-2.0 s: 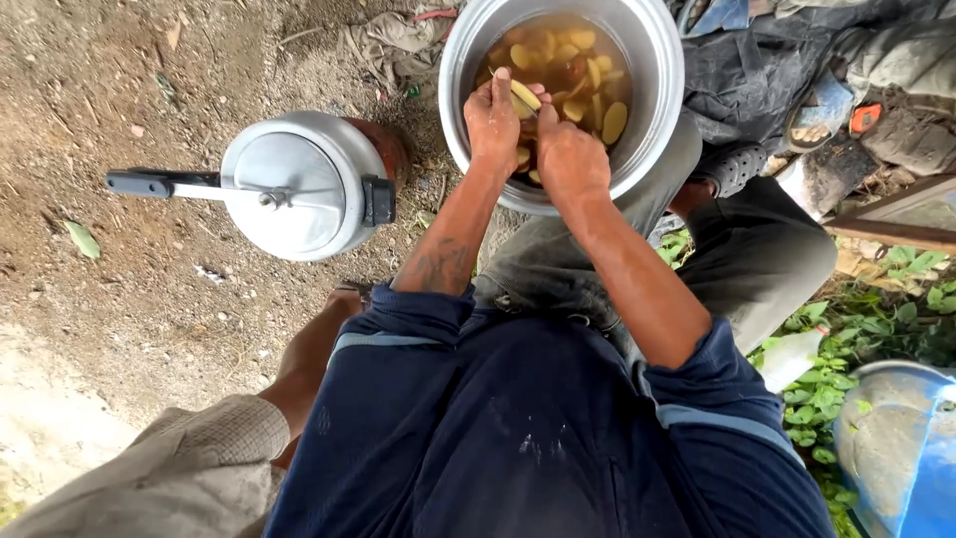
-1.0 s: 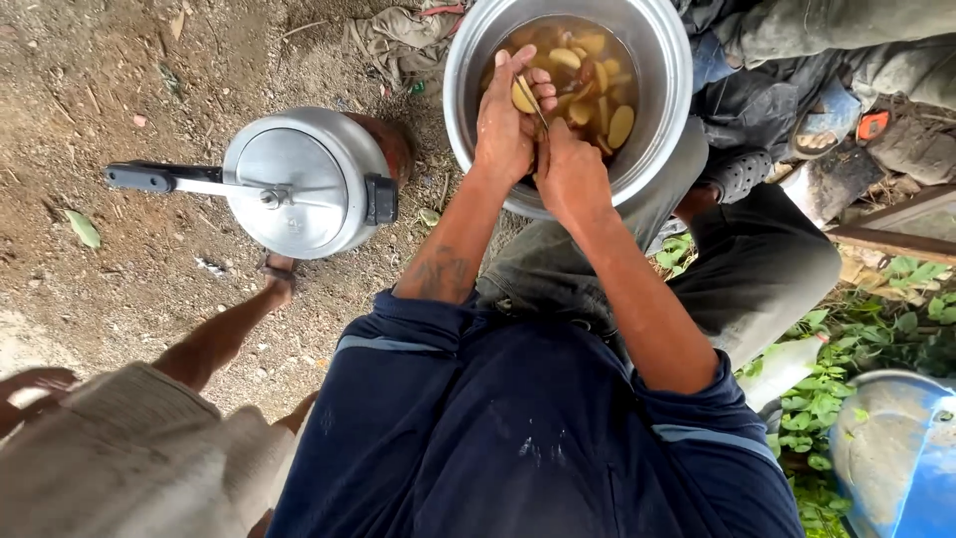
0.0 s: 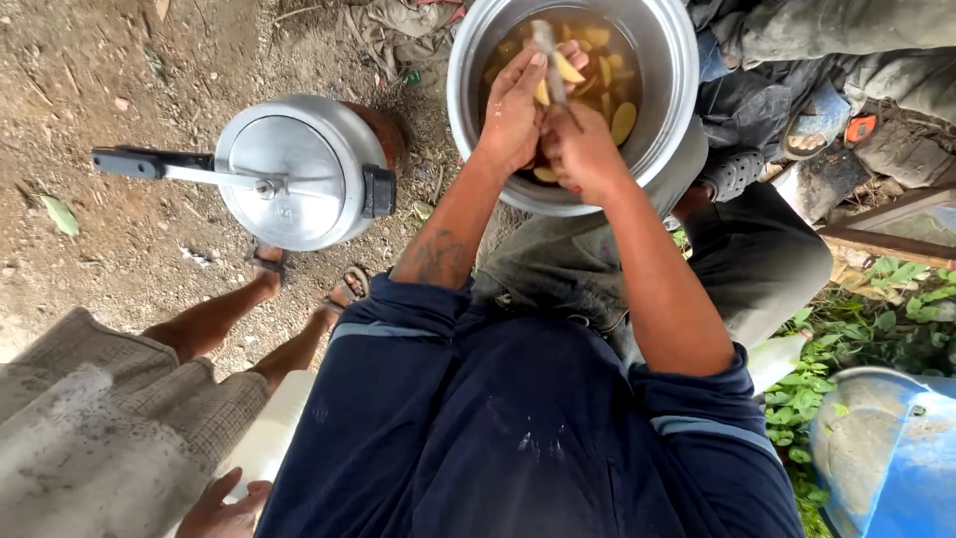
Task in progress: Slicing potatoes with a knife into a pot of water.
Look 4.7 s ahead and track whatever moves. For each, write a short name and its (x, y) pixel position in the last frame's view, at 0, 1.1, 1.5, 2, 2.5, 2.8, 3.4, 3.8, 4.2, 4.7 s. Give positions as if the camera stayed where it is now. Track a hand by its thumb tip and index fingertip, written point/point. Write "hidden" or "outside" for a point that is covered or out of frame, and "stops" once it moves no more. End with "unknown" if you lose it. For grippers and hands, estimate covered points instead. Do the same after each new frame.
red-handled knife: (554, 78) (544, 108) (560, 97) (579, 82) (627, 74) (616, 75) (572, 80) (550, 91) stops
left hand: (534, 57)/(552, 40) (518, 58)/(537, 39) (527, 51)/(556, 32) (531, 47)/(545, 29) (515, 124)/(519, 119) (512, 119)/(516, 106) (540, 71)/(547, 73) (545, 63)/(554, 63) (536, 65)/(549, 69) (528, 70)/(546, 72)
right hand: (554, 118)/(550, 131) (552, 142)/(562, 131) (564, 134)/(571, 127) (592, 126)/(600, 120) (622, 93)/(629, 48) (615, 103)/(615, 89) (579, 128)/(583, 121) (557, 125)/(566, 127) (553, 139)/(566, 119) (559, 133)/(567, 107)

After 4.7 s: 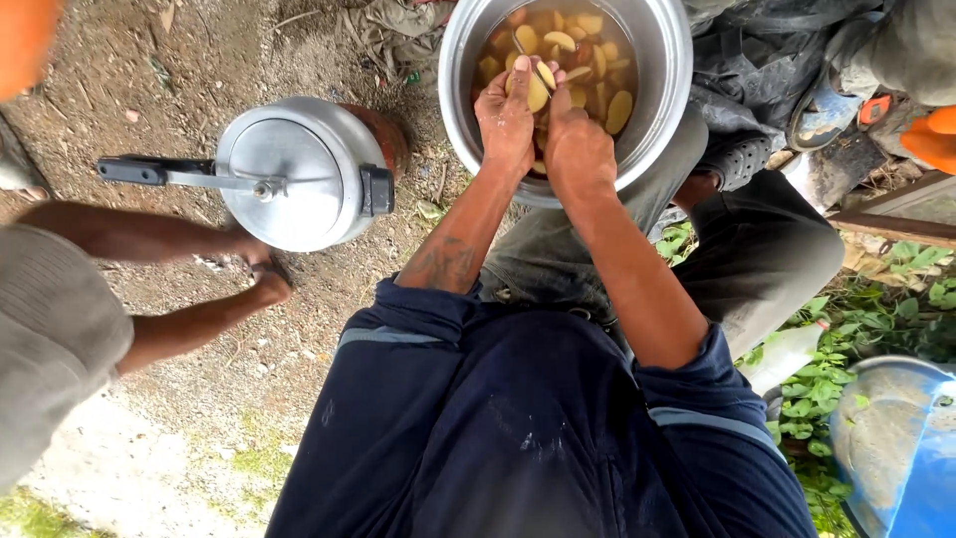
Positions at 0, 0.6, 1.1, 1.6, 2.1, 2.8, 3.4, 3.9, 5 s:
red-handled knife: (548, 87) (547, 84) (554, 96) (540, 100) (539, 90) (514, 92) (519, 98) (514, 93) (498, 126)
peeled potato piece: (533, 88) (535, 89) (533, 90) (521, 81) (533, 78) (504, 92) (510, 87) (503, 92) (494, 137)
left hand: (520, 61)/(539, 63) (508, 49)/(546, 57) (535, 54)/(551, 53) (520, 56)/(540, 55) (521, 45)/(544, 54) (471, 56)/(519, 57) (486, 54)/(521, 53) (460, 51)/(517, 52) (478, 120)/(496, 110)
right hand: (555, 125)/(563, 98) (559, 120)/(568, 108) (558, 127)/(568, 124) (549, 124)/(556, 120) (526, 124)/(545, 96) (527, 126)/(533, 115) (526, 134)/(536, 109) (530, 124)/(542, 126) (512, 160)/(512, 153)

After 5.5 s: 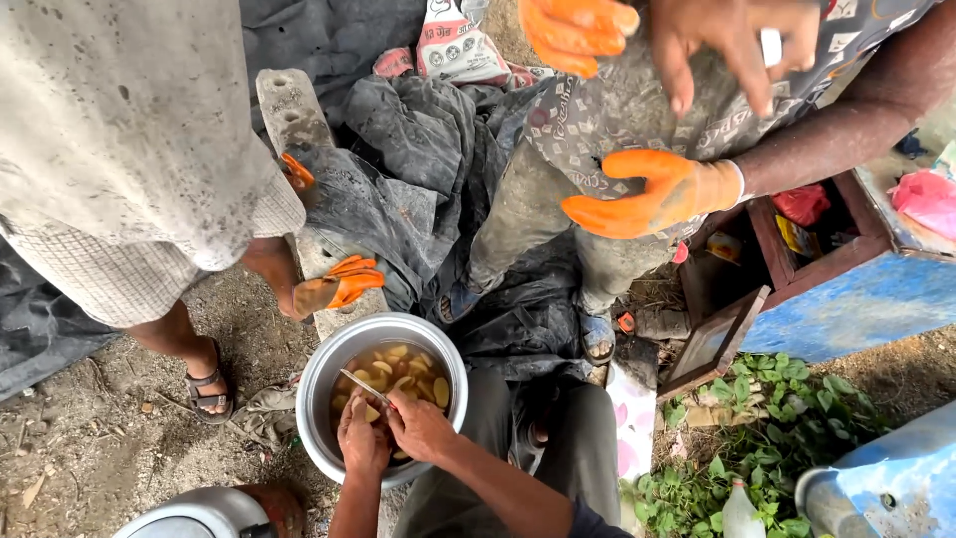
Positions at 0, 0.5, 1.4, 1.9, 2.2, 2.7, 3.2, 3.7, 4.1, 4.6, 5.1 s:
red-handled knife: (369, 390) (369, 388) (357, 370) (370, 360) (377, 367) (381, 368) (386, 348) (380, 367) (382, 369) (388, 375) (379, 359)
peeled potato piece: (370, 411) (370, 398) (363, 370) (376, 354) (375, 352) (376, 351) (380, 361) (380, 356) (382, 359) (385, 356) (379, 361)
left hand: (361, 401)/(365, 390) (358, 393)/(359, 381) (354, 367)/(356, 352) (358, 346)/(370, 332) (366, 341)/(379, 338) (363, 342)/(383, 340) (362, 346)/(376, 338) (357, 344)/(382, 334) (361, 342)/(385, 335) (368, 345)/(391, 340) (356, 347)/(382, 337)
right hand: (392, 414)/(394, 402) (394, 414)/(394, 401) (387, 391)/(391, 384) (397, 381)/(406, 377) (402, 393)/(405, 372) (404, 393)/(405, 371) (409, 368)/(413, 362) (408, 385)/(413, 379) (409, 388)/(412, 381) (407, 393)/(411, 377) (406, 377)/(413, 372)

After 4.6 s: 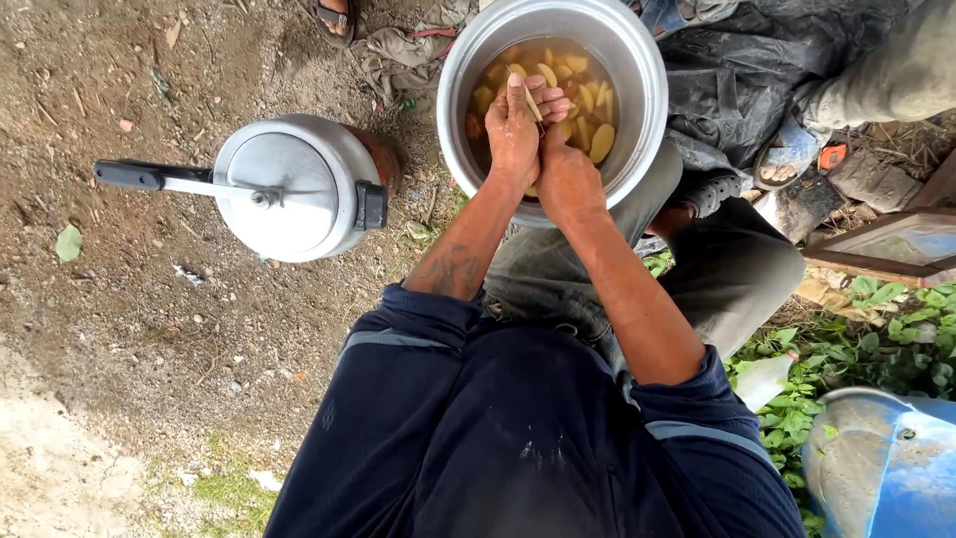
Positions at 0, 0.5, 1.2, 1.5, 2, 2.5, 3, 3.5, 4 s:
red-handled knife: (539, 123) (539, 95) (536, 117) (539, 123) (556, 121) (529, 155) (514, 168) stops
left hand: (514, 77)/(541, 81) (498, 75)/(531, 74) (512, 76)/(540, 77) (513, 80)/(544, 81) (547, 149)/(524, 106) (344, 21)/outside (524, 262)/(522, 236) (533, 272)/(519, 274) (476, 241)/(480, 213)
right hand: (542, 156)/(553, 139) (550, 135)/(559, 133) (540, 159)/(550, 141) (541, 162)/(548, 147) (569, 155)/(575, 131) (556, 168)/(552, 146) (730, 177)/(744, 167) (748, 215)/(747, 228) (780, 234)/(783, 240)

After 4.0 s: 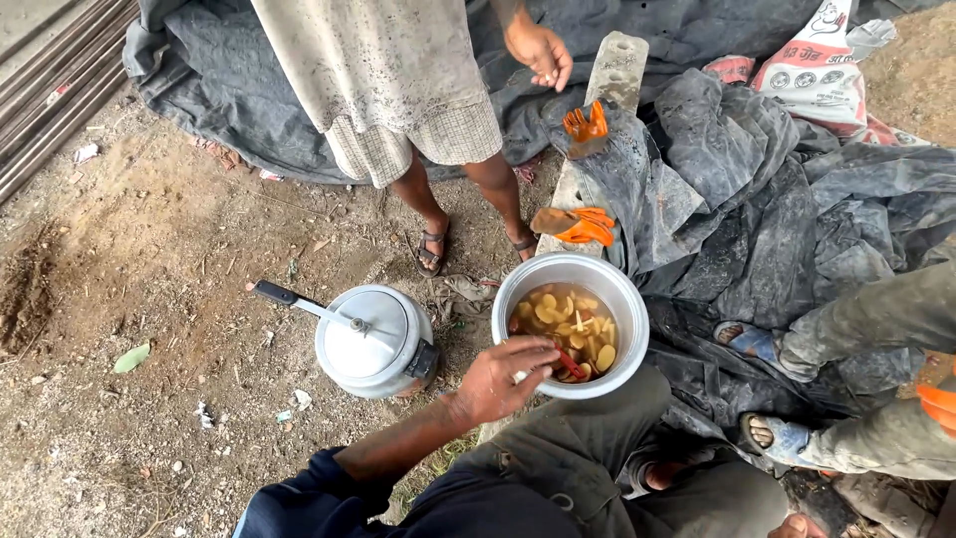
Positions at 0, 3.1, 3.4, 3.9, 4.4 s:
white plastic bottle: hidden (693, 216) (761, 389) outside outside
left hand: (547, 372)/(557, 354) (754, 194)/(734, 138) (758, 406)/(800, 344) outside outside
right hand: (763, 496)/(767, 506) (752, 456)/(790, 434) (726, 442)/(801, 402) outside outside

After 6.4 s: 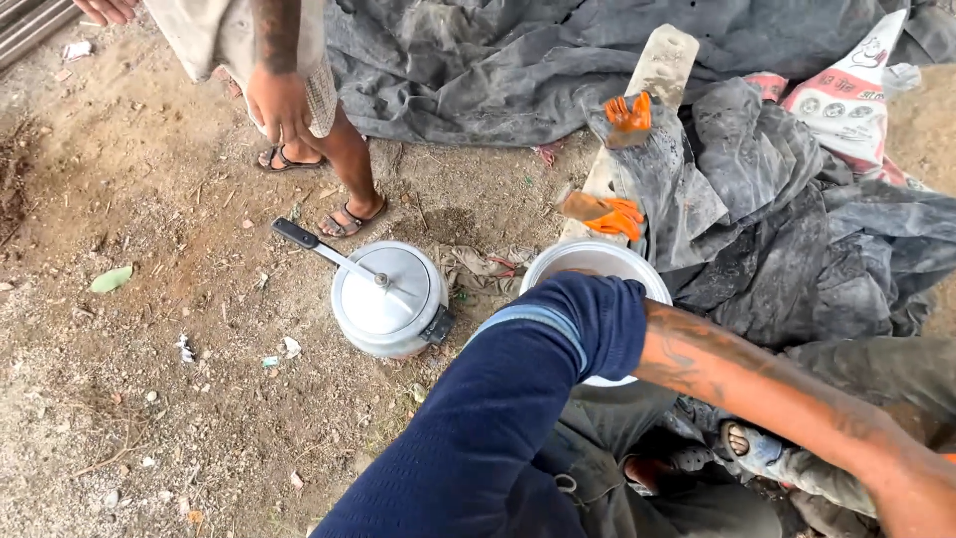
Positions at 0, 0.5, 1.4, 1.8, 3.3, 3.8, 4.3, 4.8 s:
left hand: (856, 491)/(890, 480) outside outside outside unknown

